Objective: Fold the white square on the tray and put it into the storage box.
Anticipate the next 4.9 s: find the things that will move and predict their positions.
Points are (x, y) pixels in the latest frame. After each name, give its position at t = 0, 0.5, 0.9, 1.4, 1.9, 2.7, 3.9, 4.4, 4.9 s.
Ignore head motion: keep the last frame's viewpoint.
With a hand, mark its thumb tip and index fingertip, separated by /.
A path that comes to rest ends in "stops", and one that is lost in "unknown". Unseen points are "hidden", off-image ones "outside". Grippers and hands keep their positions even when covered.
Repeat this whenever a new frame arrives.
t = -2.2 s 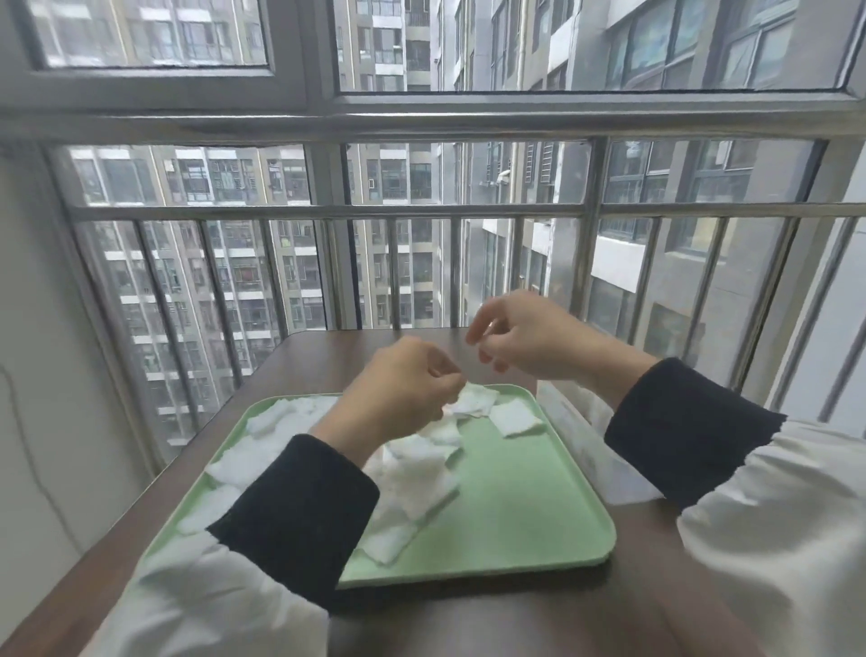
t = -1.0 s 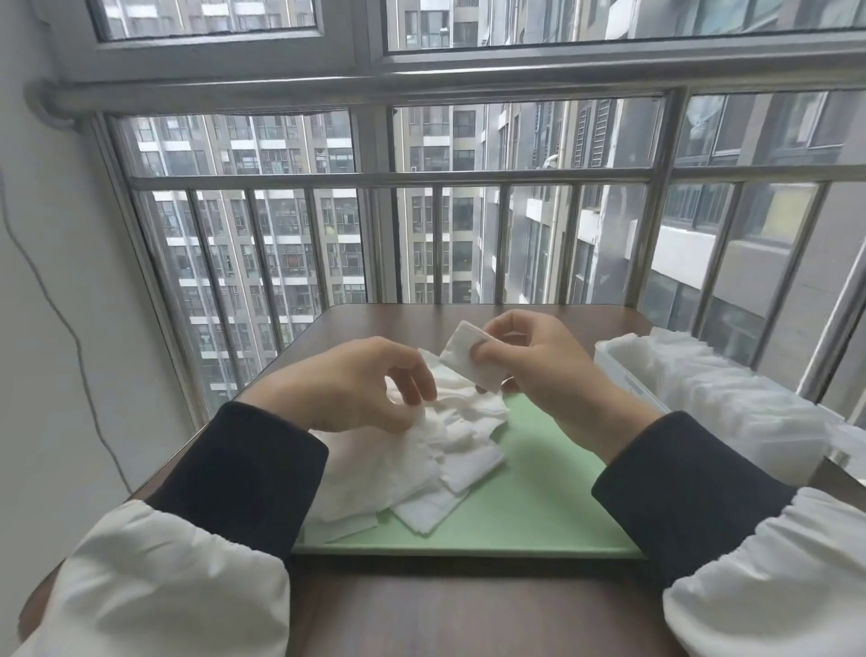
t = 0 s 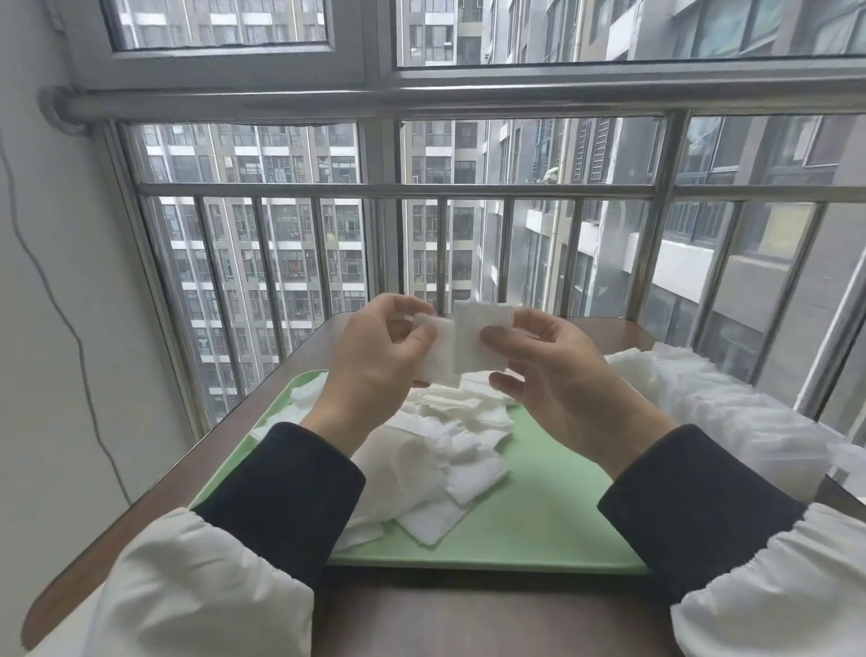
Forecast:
stack of white cotton squares: (474, 339) (469, 346) (470, 345) (359, 337) (339, 365) (385, 373) (345, 361) (346, 363) (372, 374)
left hand: (430, 318)/(432, 312) (445, 315)/(459, 314) (444, 305)/(467, 312) (349, 326)/(346, 299) (332, 359)/(326, 333) (390, 383)/(387, 358) (341, 368)/(341, 342) (341, 367)/(342, 345) (372, 358)/(382, 354)
right hand: (474, 338)/(486, 324) (470, 343)/(477, 334) (465, 342)/(485, 338) (436, 395)/(438, 398) (416, 394)/(416, 401) (401, 408)/(412, 342) (427, 402)/(411, 372) (408, 415)/(400, 382) (399, 380)/(396, 375)

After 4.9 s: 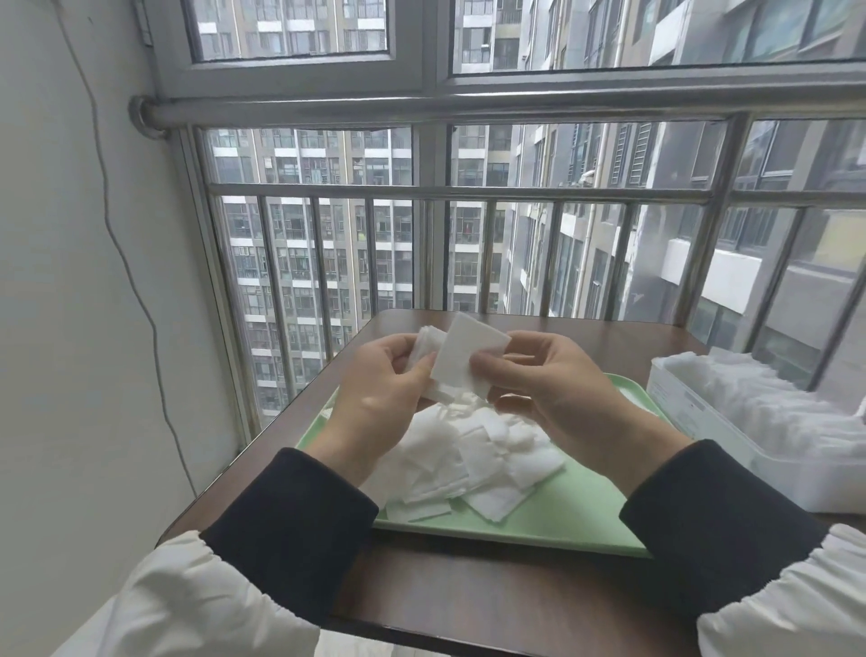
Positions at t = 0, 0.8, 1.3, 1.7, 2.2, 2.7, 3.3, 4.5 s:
stack of white cotton squares: (440, 363) (465, 364) (424, 353) (431, 363) (465, 369) (470, 373) (402, 348) (446, 356)
left hand: (441, 348)/(449, 345) (465, 346)/(479, 351) (409, 348)/(428, 336) (419, 355)/(434, 347) (458, 356)/(470, 348) (464, 346)/(484, 351) (391, 348)/(394, 330) (439, 355)/(441, 339)
right hand: (473, 367)/(463, 365) (458, 360)/(476, 382) (457, 439)/(460, 422) (495, 370)/(494, 369) (486, 359)/(495, 318) (468, 353)/(490, 336) (427, 430)/(434, 407) (470, 367)/(483, 363)

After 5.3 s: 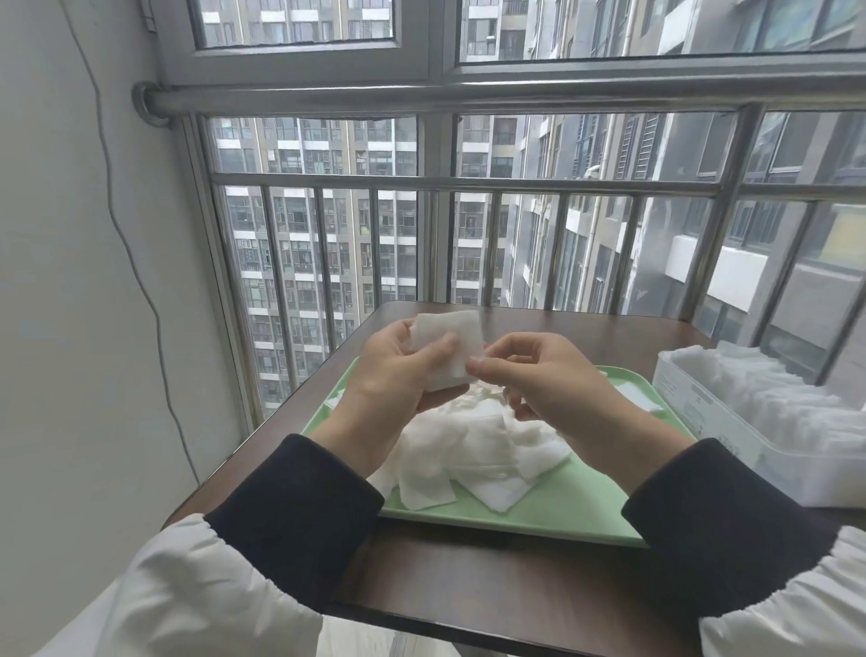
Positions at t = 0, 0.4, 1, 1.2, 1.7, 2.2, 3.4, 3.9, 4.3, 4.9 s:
stack of white cotton squares: (447, 347) (408, 342) (402, 339) (405, 342) (408, 344) (429, 336) (558, 341) (798, 345) (710, 330) (692, 372)
left hand: (456, 335)/(453, 328) (404, 330)/(406, 324) (394, 332)/(395, 326) (399, 331)/(396, 326) (402, 336)/(401, 328) (433, 327)/(428, 317) (567, 300)/(577, 317) (747, 345)/(731, 323) (718, 373)/(675, 376) (713, 394)/(684, 396)
right hand: (462, 363)/(483, 376) (427, 418)/(450, 419) (457, 389)/(459, 392) (466, 395)/(462, 403) (455, 382)/(458, 383) (483, 330)/(494, 336) (568, 338)/(585, 329) (767, 328)/(770, 320) (708, 323)/(709, 308) (708, 373)/(680, 360)

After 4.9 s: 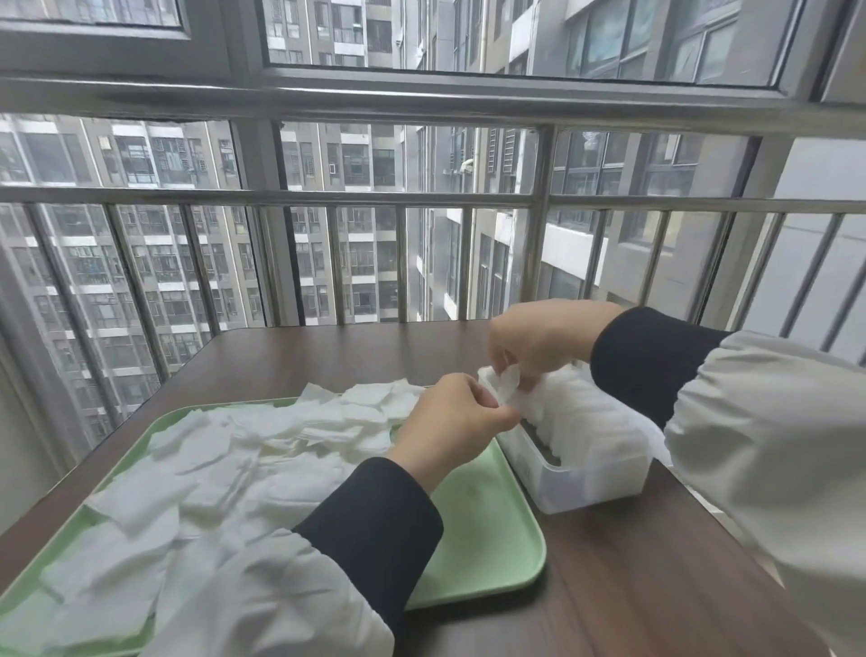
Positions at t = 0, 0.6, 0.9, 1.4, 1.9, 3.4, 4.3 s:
stack of white cotton squares: (452, 422) (452, 422) (452, 422) (427, 428) (393, 436) (252, 383) (297, 392)
left hand: (514, 411)/(490, 417) (515, 410)/(494, 424) (455, 350)/(457, 367) (335, 338)/(337, 345) (328, 388)/(322, 376) (236, 389)/(250, 371) (286, 383)/(309, 377)
right hand: (517, 386)/(496, 375) (506, 384)/(490, 378) (479, 349)/(467, 352) (433, 409)/(428, 407) (350, 419)/(348, 379) (349, 436)/(327, 433) (299, 407)/(323, 392)

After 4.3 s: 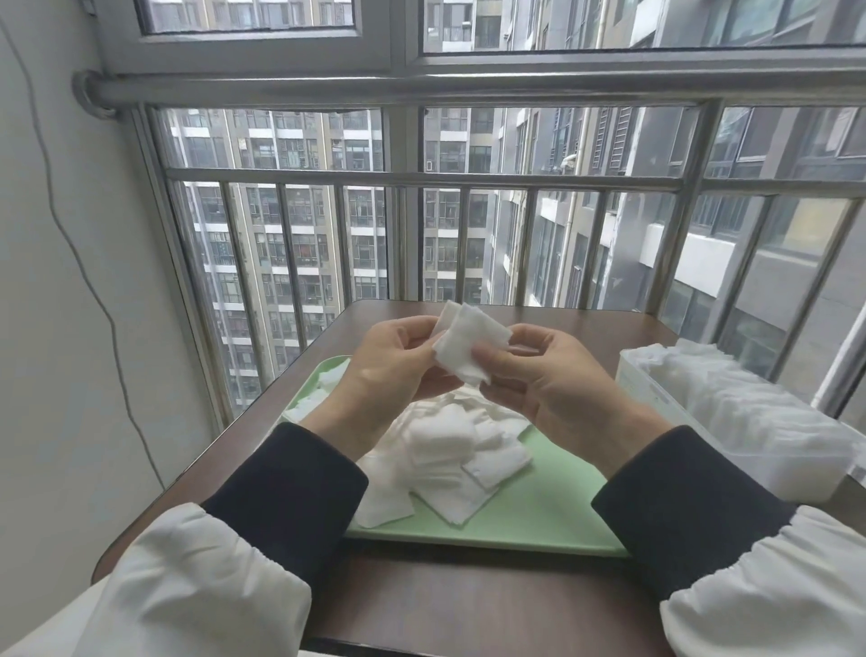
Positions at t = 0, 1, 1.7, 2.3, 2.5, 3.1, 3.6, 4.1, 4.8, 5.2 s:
stack of white cotton squares: (467, 341) (425, 333) (427, 339) (462, 348) (463, 351) (416, 337) (418, 338) (444, 346) (471, 341) (521, 329)
left hand: (456, 333)/(476, 330) (410, 330)/(426, 324) (418, 337)/(421, 327) (449, 340)/(452, 334) (450, 341)/(456, 339) (410, 331)/(411, 324) (409, 332)/(414, 325) (441, 352)/(429, 336) (448, 314)/(472, 334) (516, 347)/(520, 318)
right hand: (475, 352)/(489, 345) (443, 432)/(437, 416) (473, 366)/(476, 338) (469, 358)/(481, 340) (470, 359)/(481, 343) (437, 433)/(446, 417) (451, 430)/(436, 430) (465, 370)/(464, 340) (473, 340)/(484, 353) (521, 335)/(529, 281)

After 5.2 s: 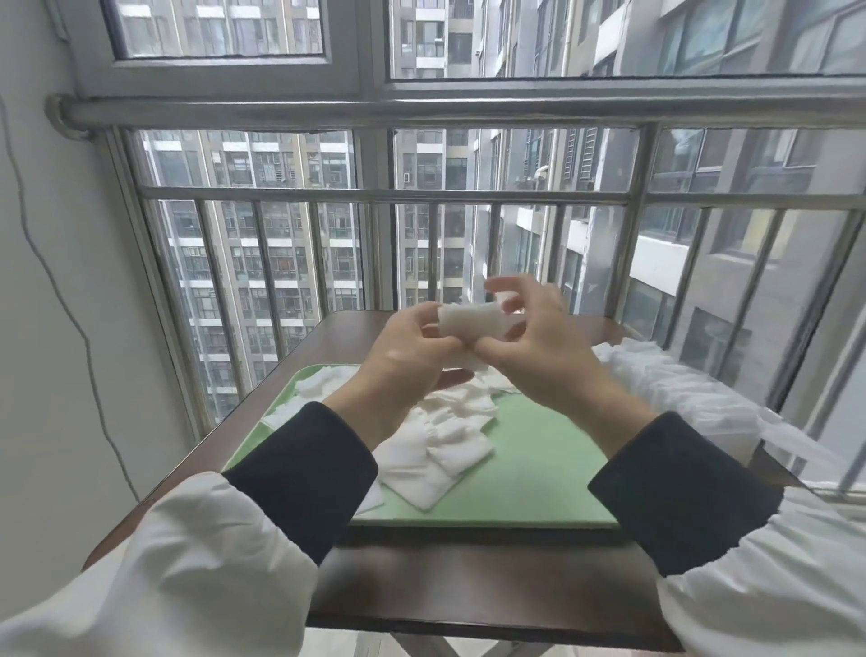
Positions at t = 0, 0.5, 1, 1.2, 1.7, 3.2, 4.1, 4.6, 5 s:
stack of white cotton squares: (472, 332) (612, 319) (627, 368) (618, 376) (613, 383) hidden hidden hidden hidden
stack of white cotton squares: hidden hidden hidden hidden hidden (424, 385) (401, 361) (430, 364) (441, 365)
left hand: (472, 349)/(475, 323) (578, 352)/(567, 342) (620, 392)/(594, 387) (622, 392)/(596, 386) (623, 391)/(591, 388) (436, 393)/(431, 373) (409, 358)/(408, 351) (424, 353)/(439, 358) (424, 352)/(452, 362)
right hand: (475, 338)/(482, 290) (619, 318)/(614, 308) (628, 363)/(622, 347) (607, 367)/(597, 354) (605, 381)/(598, 366) (441, 373)/(446, 368) (489, 393)/(483, 389) (447, 378)/(460, 363) (444, 369)/(462, 362)

